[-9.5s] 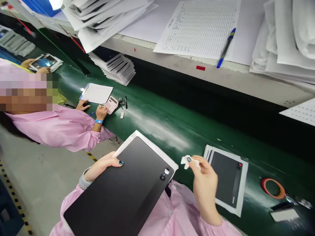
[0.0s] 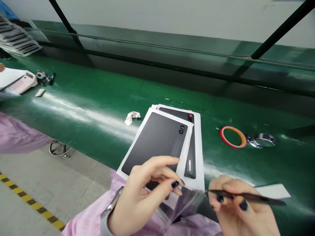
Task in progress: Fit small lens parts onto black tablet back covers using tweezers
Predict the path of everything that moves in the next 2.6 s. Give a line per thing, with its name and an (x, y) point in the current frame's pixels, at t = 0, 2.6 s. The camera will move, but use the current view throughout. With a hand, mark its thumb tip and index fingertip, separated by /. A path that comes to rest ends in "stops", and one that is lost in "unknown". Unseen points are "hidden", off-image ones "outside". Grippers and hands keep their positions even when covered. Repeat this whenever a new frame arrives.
black tweezers: (246, 197) (198, 109)
clear plastic film sheet: (186, 205) (152, 137)
left hand: (171, 179)/(180, 161) (149, 128)/(149, 137)
right hand: (232, 189)/(224, 186) (189, 108)/(189, 121)

